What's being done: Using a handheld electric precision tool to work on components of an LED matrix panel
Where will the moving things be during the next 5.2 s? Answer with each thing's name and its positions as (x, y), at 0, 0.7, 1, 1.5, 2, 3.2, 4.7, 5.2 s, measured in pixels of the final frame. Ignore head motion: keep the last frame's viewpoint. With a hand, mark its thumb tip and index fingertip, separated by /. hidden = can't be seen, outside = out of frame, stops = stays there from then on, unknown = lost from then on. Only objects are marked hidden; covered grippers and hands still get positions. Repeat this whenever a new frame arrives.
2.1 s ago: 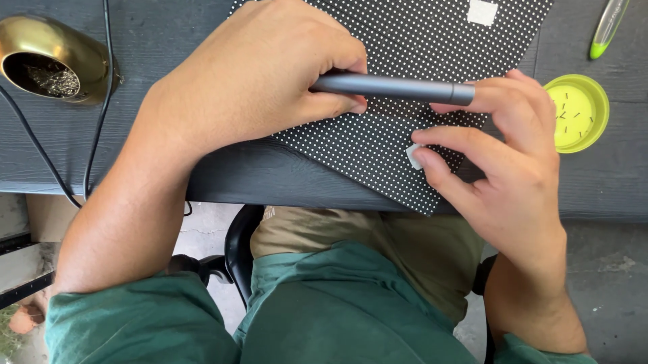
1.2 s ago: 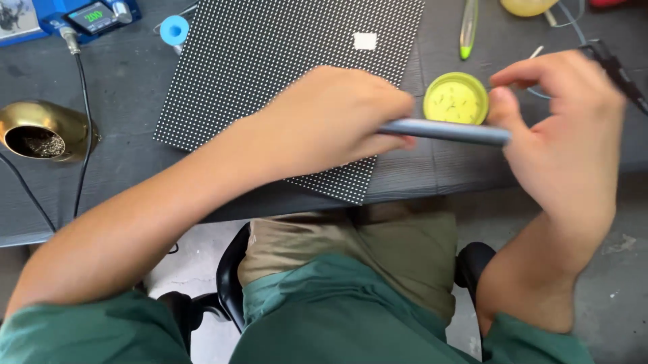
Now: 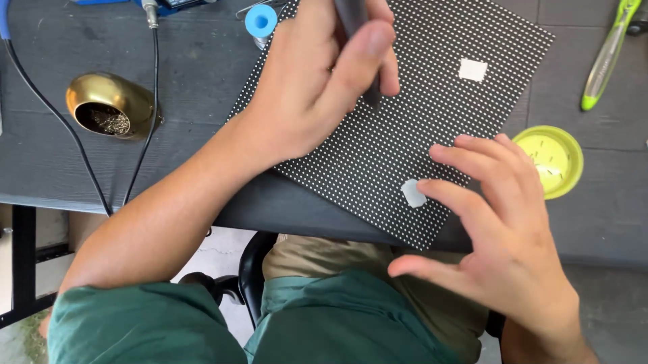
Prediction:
gray electric precision screwdriver: (356, 25) (360, 17) (364, 23) (372, 31) (399, 35) (394, 39) (399, 48) (401, 49)
left hand: (380, 30)/(384, 28) (388, 45)/(382, 31) (391, 51)/(384, 40) (393, 64)/(389, 41) (410, 74)/(396, 57) (408, 78)/(391, 56) (411, 87)/(393, 73) (414, 88)/(391, 78)
right hand: (390, 268)/(424, 188) (384, 230)/(407, 191) (382, 231)/(405, 192) (380, 229)/(405, 192) (381, 229)/(404, 191) stops

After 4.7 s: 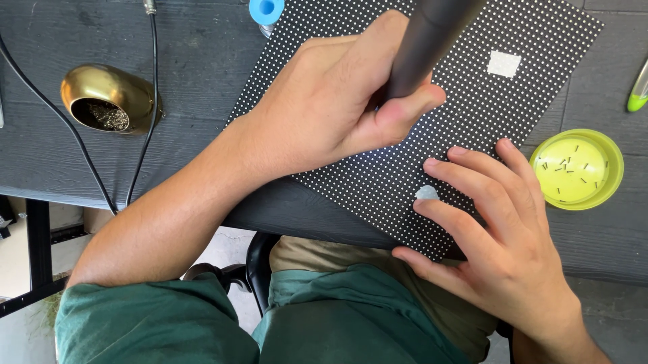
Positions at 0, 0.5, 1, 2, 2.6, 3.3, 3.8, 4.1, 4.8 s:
gray electric precision screwdriver: (422, 49) (424, 49) (400, 43) (464, 54) (473, 50) (493, 61) (497, 66) (499, 68) (502, 75)
left hand: (435, 95)/(413, 77) (438, 96)/(410, 83) (436, 108)/(423, 78) (464, 127)/(451, 94) (470, 125)/(462, 95) (472, 134)/(461, 103) (472, 135)/(459, 104) (471, 137)/(461, 105) (471, 143)/(461, 105)
right hand: (395, 245)/(421, 205) (396, 245)/(423, 206) (396, 246)/(423, 206) (395, 243)/(425, 206) (392, 247)/(393, 206) unknown

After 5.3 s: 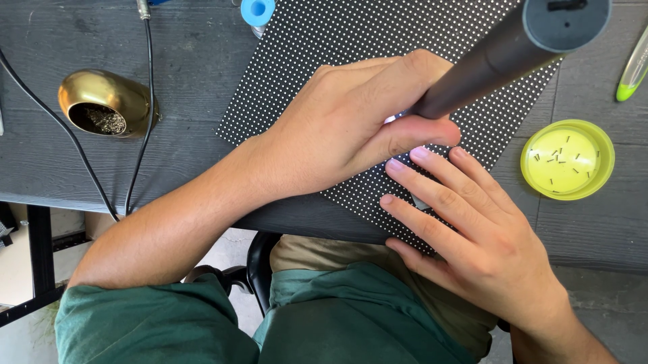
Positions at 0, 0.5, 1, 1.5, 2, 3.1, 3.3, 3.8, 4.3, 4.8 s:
gray electric precision screwdriver: (483, 68) (464, 59) (402, 80) (403, 81) (411, 39) (575, 157) (647, 193) (462, 126) (464, 119) (610, 187)
yellow-green round dish of screws: (567, 160) (567, 160) (567, 160) (567, 160) (567, 160) (567, 160) (630, 238) (620, 224) (610, 180) (602, 203)
left hand: (455, 134)/(446, 96) (447, 130)/(442, 96) (367, 108)/(353, 105) (360, 105)/(347, 103) (386, 73)/(354, 80) (512, 173)/(505, 171) (553, 179)/(547, 173) (426, 153)/(407, 146) (428, 139)/(409, 127) (537, 170)/(534, 162)
right hand: (388, 235)/(383, 199) (387, 236)/(383, 199) (393, 249)/(403, 184) (381, 140)/(390, 125) (388, 134)/(404, 135) (589, 223)/(631, 186) (572, 223)/(628, 189) (559, 225)/(621, 154) (530, 196)/(605, 125) (529, 206)/(607, 138)

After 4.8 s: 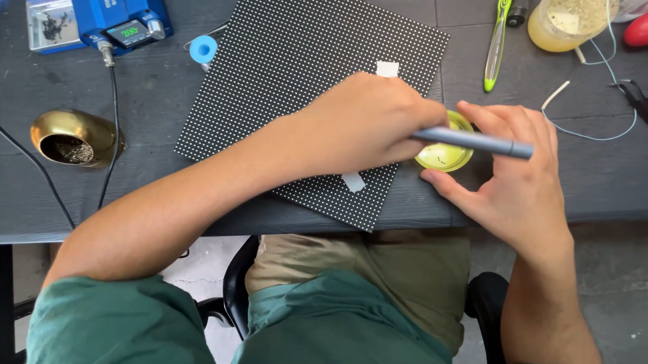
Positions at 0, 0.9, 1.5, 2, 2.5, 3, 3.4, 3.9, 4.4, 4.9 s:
gray electric precision screwdriver: (468, 141) (298, 27) (340, 65) (373, 88) (379, 89) (379, 87) (378, 92) (376, 95) stops
yellow-green round dish of screws: (441, 142) (410, 93) stops
left hand: (420, 137)/(417, 132) (337, 60)/(337, 38) (361, 103)/(353, 72) (376, 119)/(360, 92) (378, 122)/(364, 95) (378, 123)/(361, 93) (378, 123)/(361, 94) (379, 123)/(362, 98) (379, 124)/(355, 99) (380, 124)/(355, 101)
right hand: (427, 170)/(461, 107) (348, 215)/(345, 191) stops

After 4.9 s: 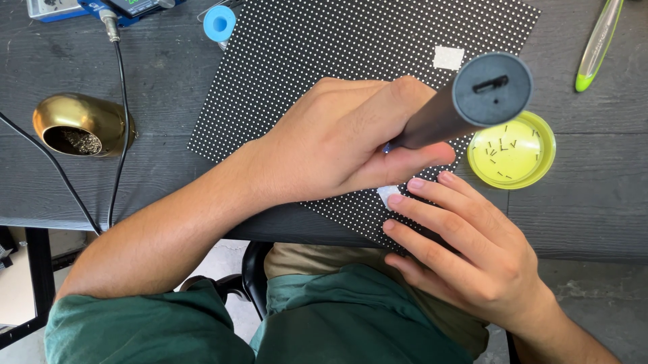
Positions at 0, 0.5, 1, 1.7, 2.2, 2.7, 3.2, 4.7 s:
gray electric precision screwdriver: (441, 118) (429, 123) (447, 115) (500, 157) (504, 149) (507, 147) (510, 153) (494, 152)
left hand: (447, 156)/(416, 121) (445, 159)/(432, 115) (452, 168)/(422, 138) (472, 183)/(465, 151) (478, 181)/(468, 161) (476, 180)/(473, 166) (475, 184)/(474, 163) (473, 184)/(474, 161)

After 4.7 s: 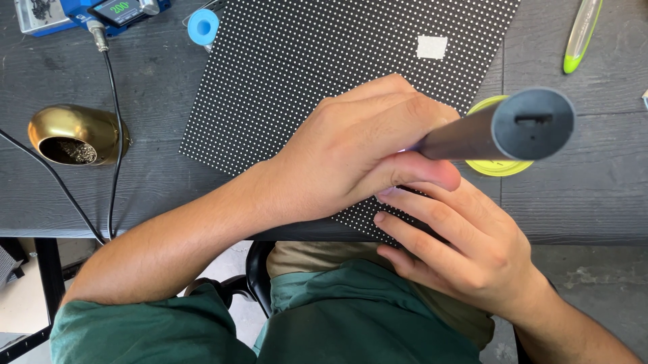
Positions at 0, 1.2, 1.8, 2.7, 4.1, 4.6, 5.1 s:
gray electric precision screwdriver: (472, 136) (421, 119) (430, 80) (422, 86) (490, 79) (494, 100) (534, 123)
left hand: (452, 170)/(454, 147) (365, 139)/(364, 122) (371, 110)/(359, 102) (368, 116)/(356, 104) (520, 153)/(508, 109) (501, 157)/(496, 115) (511, 174)/(507, 126)
right hand: (382, 242)/(381, 216) (403, 153)/(411, 146) (404, 148)/(408, 151) (424, 147)/(428, 149) (386, 285)/(393, 258) (389, 269)/(390, 246) (388, 260)/(389, 245)

